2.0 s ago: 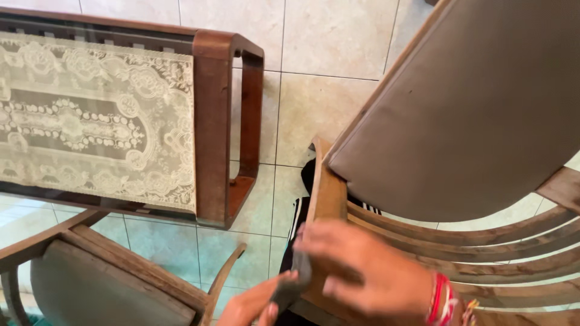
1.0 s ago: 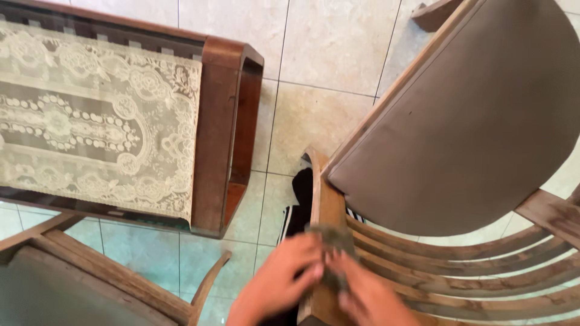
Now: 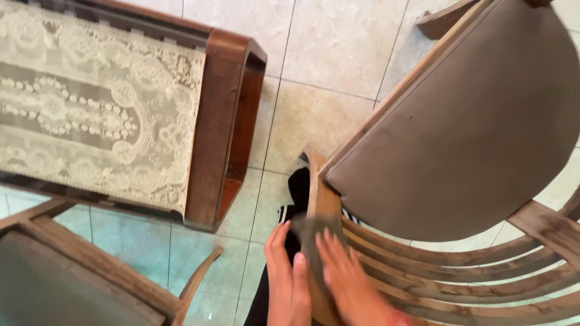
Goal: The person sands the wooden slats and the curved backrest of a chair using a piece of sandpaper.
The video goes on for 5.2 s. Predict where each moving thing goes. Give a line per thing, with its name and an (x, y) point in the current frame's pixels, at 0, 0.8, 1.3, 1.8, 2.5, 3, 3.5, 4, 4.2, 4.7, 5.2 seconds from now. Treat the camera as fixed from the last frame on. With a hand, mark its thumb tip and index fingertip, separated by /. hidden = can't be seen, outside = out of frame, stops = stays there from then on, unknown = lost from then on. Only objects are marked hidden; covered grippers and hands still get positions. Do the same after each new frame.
dark gray-green sandpaper piece: (314, 234) (326, 187) (326, 203) (329, 261) (313, 239) (327, 289) (280, 303) outside (275, 309) (450, 303) outside
left hand: (296, 251)/(285, 224) (301, 250)/(292, 222) (291, 253)/(290, 226) (266, 257)/(282, 226) (266, 260)/(280, 227) outside/(317, 306) (277, 323)/(263, 320) outside (278, 318)/(270, 307) outside outside
right hand: (327, 273)/(323, 242) (325, 200)/(328, 187) (326, 228)/(325, 206) (332, 301)/(329, 269) (317, 272)/(311, 242) outside/(328, 313) outside/(295, 323) outside outside/(309, 323) outside outside

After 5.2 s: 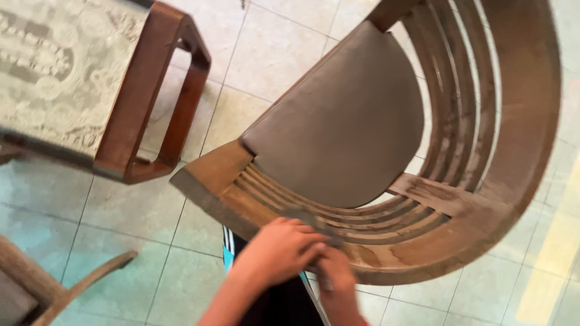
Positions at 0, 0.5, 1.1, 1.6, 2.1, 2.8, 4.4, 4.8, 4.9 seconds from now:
dark gray-green sandpaper piece: (313, 226) (359, 246) (432, 234) (273, 204) (386, 255) (413, 227) hidden (300, 218) (332, 228)
left hand: (319, 248)/(317, 246) (362, 250)/(338, 248) (433, 226)/(425, 238) (288, 203)/(261, 207) (398, 239)/(392, 247) (424, 220)/(412, 228) (310, 209)/(285, 215) (309, 217)/(286, 217) (339, 225)/(319, 230)
right hand: (318, 271)/(313, 256) (462, 228)/(462, 223) (457, 210)/(460, 218) (458, 207)/(458, 219) (461, 206)/(462, 217) (464, 206)/(463, 215) unknown

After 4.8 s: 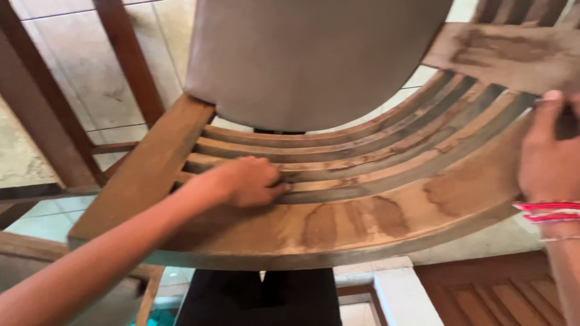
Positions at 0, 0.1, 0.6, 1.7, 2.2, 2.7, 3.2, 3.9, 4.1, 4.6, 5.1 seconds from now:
dark gray-green sandpaper piece: (283, 186) (331, 178) (474, 88) (436, 109) (364, 151) (398, 141) (242, 154) (456, 73) (434, 66) (420, 91) (434, 84)
left hand: (292, 184)/(266, 189) (338, 174)/(316, 184) (465, 72)/(458, 69) (445, 102)/(420, 112) (391, 122)/(378, 119) (421, 105)/(413, 99) (263, 145)/(249, 124) (462, 76)/(448, 88) (435, 18)/(414, 32) (428, 65)/(414, 78) (452, 75)/(432, 80)
right hand: (555, 109)/(560, 115) (558, 110)/(560, 116) (554, 120)/(549, 125) (548, 124)/(547, 128) (551, 122)/(546, 129) (552, 123)/(546, 123) (542, 114)/(538, 120) (540, 114)/(531, 124) (544, 111)/(535, 123) (549, 104)/(536, 123) (542, 115)/(533, 128)

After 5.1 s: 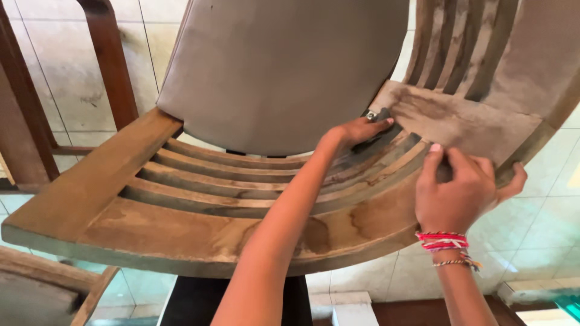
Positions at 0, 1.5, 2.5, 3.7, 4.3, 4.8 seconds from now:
dark gray-green sandpaper piece: (379, 123) (361, 138) (349, 154) (142, 188) (222, 126) (382, 90)
left hand: (391, 118)/(380, 120) (366, 134)/(358, 143) (354, 142)/(343, 148) (116, 179)/(124, 171) (224, 135)/(222, 123) (394, 89)/(381, 99)
right hand: (439, 155)/(436, 166) (443, 157)/(439, 163) (443, 149)/(440, 162) (443, 145)/(437, 160) (455, 157)/(443, 163) (440, 162)/(433, 169)

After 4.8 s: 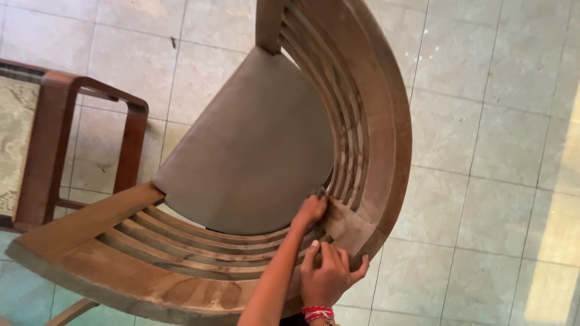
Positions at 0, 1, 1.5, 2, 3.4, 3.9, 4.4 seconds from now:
dark gray-green sandpaper piece: (319, 193) (332, 220) (337, 260) (397, 107) outside outside outside
left hand: (326, 193)/(320, 200) (327, 240)/(334, 229) (331, 310)/(351, 276) (414, 148)/(413, 107) outside outside outside
right hand: (317, 241)/(317, 247) (311, 248)/(310, 257) (363, 322)/outside (391, 299)/(385, 307) (418, 8)/(407, 21) outside outside

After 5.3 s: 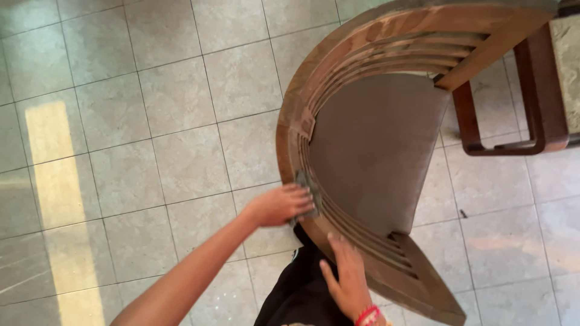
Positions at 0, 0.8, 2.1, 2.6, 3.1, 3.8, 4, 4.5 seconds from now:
dark gray-green sandpaper piece: (305, 193) (326, 45) outside (544, 1) (507, 22) (506, 6) outside (498, 7)
wooden chair with curved slatted backrest: (358, 154) (358, 154) (358, 154) (358, 154) (360, 135) (359, 130) (360, 129) (355, 136)
left hand: (301, 217)/(313, 202) (311, 71)/(325, 51) outside (533, 18)/(517, 25) (493, 32)/(488, 39) (490, 17)/(489, 23) (488, 7)/(488, 11) (482, 15)/(480, 20)
right hand: (321, 262)/(330, 233) (263, 97)/(295, 73) outside outside/(426, 2) (421, 3)/(413, 23) (409, 13)/(406, 18) (404, 11)/(402, 15) (396, 0)/(392, 19)

